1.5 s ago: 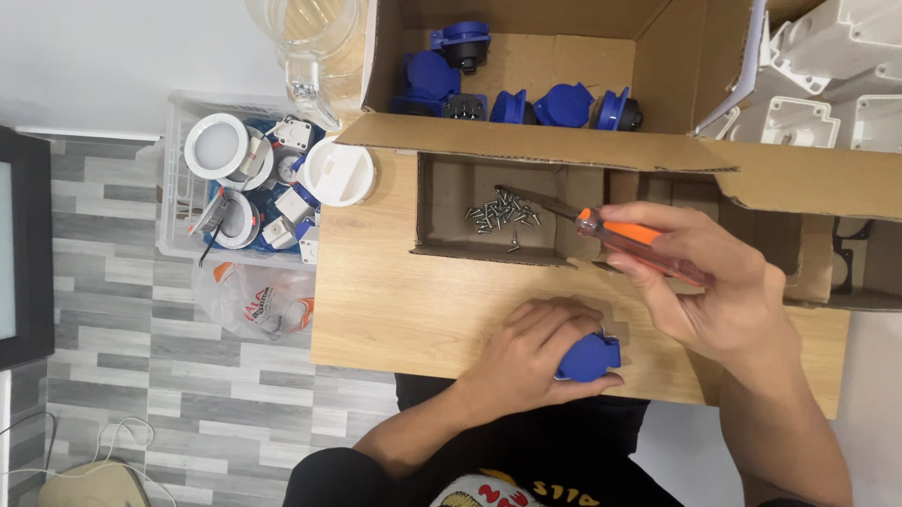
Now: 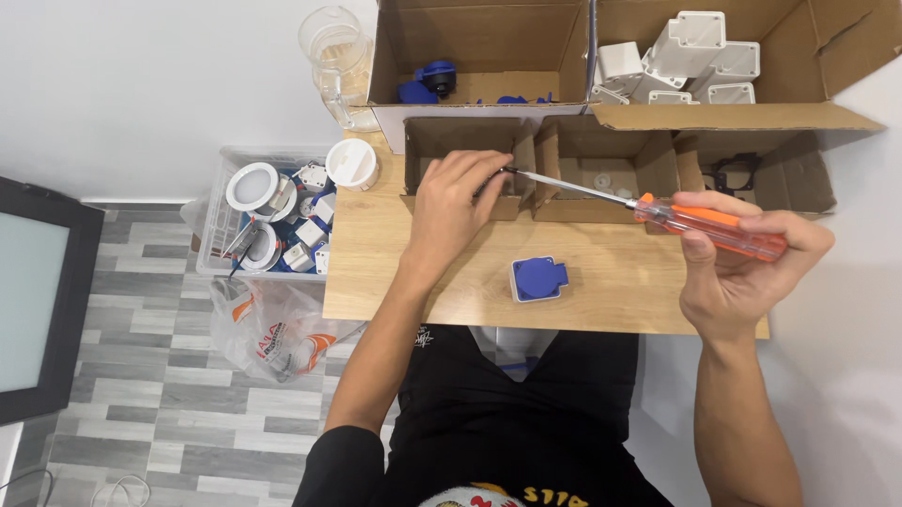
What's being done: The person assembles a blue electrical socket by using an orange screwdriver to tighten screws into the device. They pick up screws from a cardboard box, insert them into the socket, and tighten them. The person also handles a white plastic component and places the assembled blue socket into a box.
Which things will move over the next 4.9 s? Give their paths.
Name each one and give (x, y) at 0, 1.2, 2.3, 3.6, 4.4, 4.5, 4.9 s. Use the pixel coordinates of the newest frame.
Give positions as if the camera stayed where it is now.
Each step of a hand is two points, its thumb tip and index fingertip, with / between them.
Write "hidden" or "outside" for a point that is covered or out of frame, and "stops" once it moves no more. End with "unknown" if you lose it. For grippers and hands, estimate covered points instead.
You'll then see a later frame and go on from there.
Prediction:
orange-handled screwdriver: (660, 214) (685, 253) (668, 287) (619, 285) (636, 291) (625, 284) (624, 279)
small silver screw: (505, 169) (516, 209) (563, 285) (554, 282) stops
left hand: (504, 174)/(508, 161) (514, 213)/(520, 201) (570, 313)/(569, 277) (566, 299)/(568, 277) stops
right hand: (691, 230)/(754, 225) (726, 283)/(794, 272) (665, 313)/(760, 242) (612, 322)/(631, 246) (579, 272)/(647, 253) (564, 298)/(648, 250) (657, 297)/(621, 237)

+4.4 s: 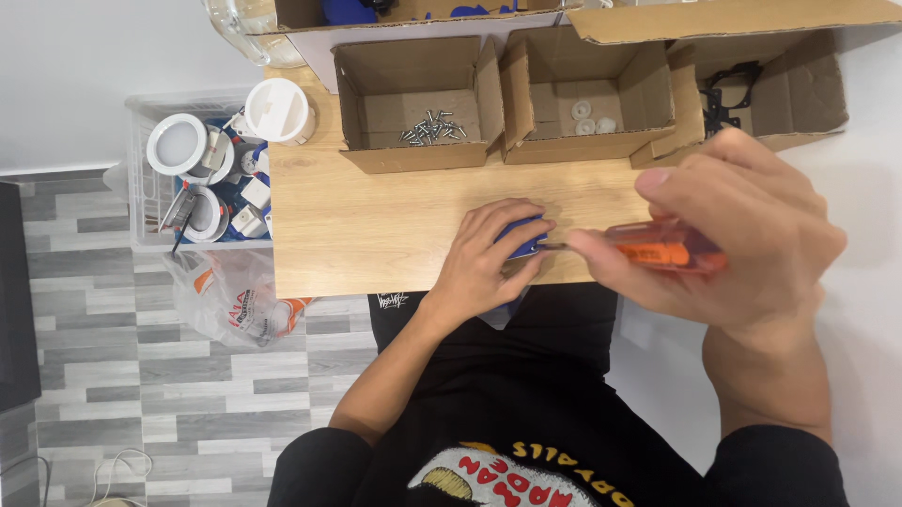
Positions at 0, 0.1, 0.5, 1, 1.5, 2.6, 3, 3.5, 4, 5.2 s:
orange-handled screwdriver: (634, 248) (621, 242) (622, 240) (636, 238) (633, 247) (627, 251) (625, 247) (612, 252) (612, 259) (604, 259)
right hand: (564, 229)/(647, 200) (548, 265)/(649, 197) (661, 256)/(620, 187) (560, 220)/(630, 173) (667, 267)/(616, 210) (658, 272)/(599, 216) (566, 263)/(611, 191) (585, 290)/(596, 205) (581, 295)/(601, 232) (564, 278)/(585, 222)

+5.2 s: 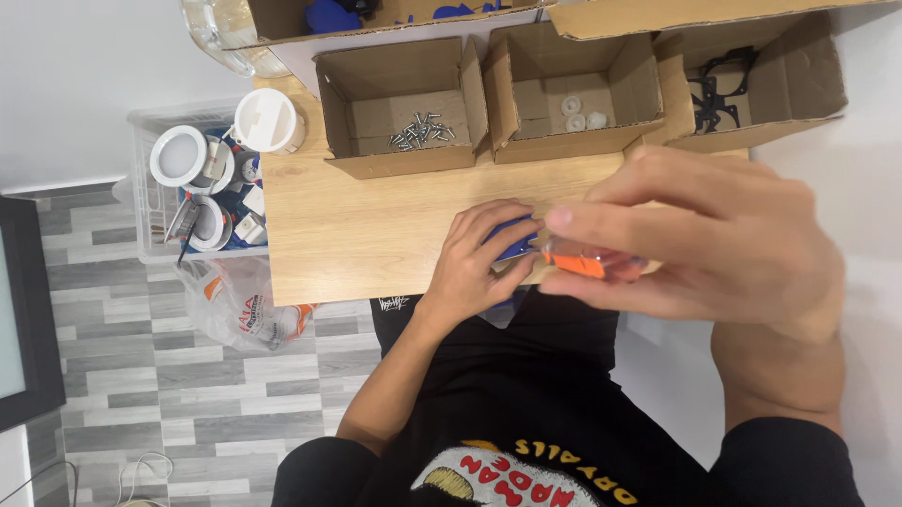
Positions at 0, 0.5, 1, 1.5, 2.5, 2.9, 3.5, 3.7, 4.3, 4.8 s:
orange-handled screwdriver: (581, 258) (577, 255) (589, 263) (583, 251) (499, 109) (508, 111) (630, 196) (652, 235) (644, 259) (623, 254)
small silver screw: (530, 248) (526, 249) (522, 249) (519, 246) (515, 240) (516, 242) (513, 256) stops
small silver screw: hidden hidden hidden hidden (392, 95) (385, 94) (419, 146) (428, 192) (435, 223) (434, 228)
left hand: (537, 247)/(537, 225) (530, 250)/(536, 231) (538, 249)/(539, 229) (532, 251)/(536, 233) (522, 238)/(501, 209) (526, 244)/(502, 208) (457, 226)/(424, 191) (443, 210)/(417, 179) (449, 218)/(448, 206) (438, 223)/(443, 214)
right hand: (544, 278)/(559, 221) (519, 230)/(560, 221) (648, 251)/(593, 282) (580, 259)/(585, 247) (512, 118)/(524, 121) (527, 126)/(564, 121) (672, 213)/(772, 213) (701, 261)/(806, 262) (695, 280)/(803, 282) (667, 275)/(740, 260)

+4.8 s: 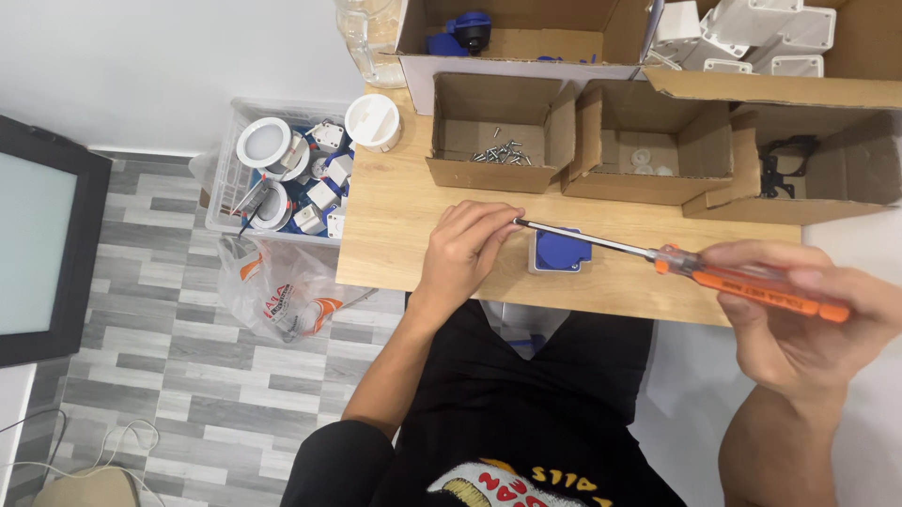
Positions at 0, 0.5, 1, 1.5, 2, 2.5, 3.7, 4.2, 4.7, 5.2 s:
orange-handled screwdriver: (691, 266) (631, 288) (517, 307) (487, 246) (542, 249) (545, 204) hidden hidden (584, 175) hidden
blue socket with white base: (561, 249) (561, 249) (561, 249) (558, 247) (565, 250) (563, 243) (562, 246) (555, 236) (573, 255) (575, 265)
small silver screw: (514, 221) (522, 230) (531, 241) (543, 256) hidden hidden hidden hidden hidden hidden
left hand: (511, 223)/(518, 216) (542, 334)/(543, 292) (522, 333)/(517, 267) (516, 275)/(466, 206) (556, 260)/(556, 209) (588, 256)/(540, 179) (595, 214)/(559, 191) (524, 235)/(606, 250) (575, 192)/(574, 192) (550, 206)/(563, 244)
right hand: (729, 292)/(805, 279) (599, 314)/(656, 238) (514, 332)/(532, 261) (544, 277)/(547, 217) (543, 278)/(552, 221) (545, 275)/(550, 219) (544, 270)/(550, 219) (548, 263)/(555, 238) (548, 268)/(562, 256) (548, 265)/(556, 240)

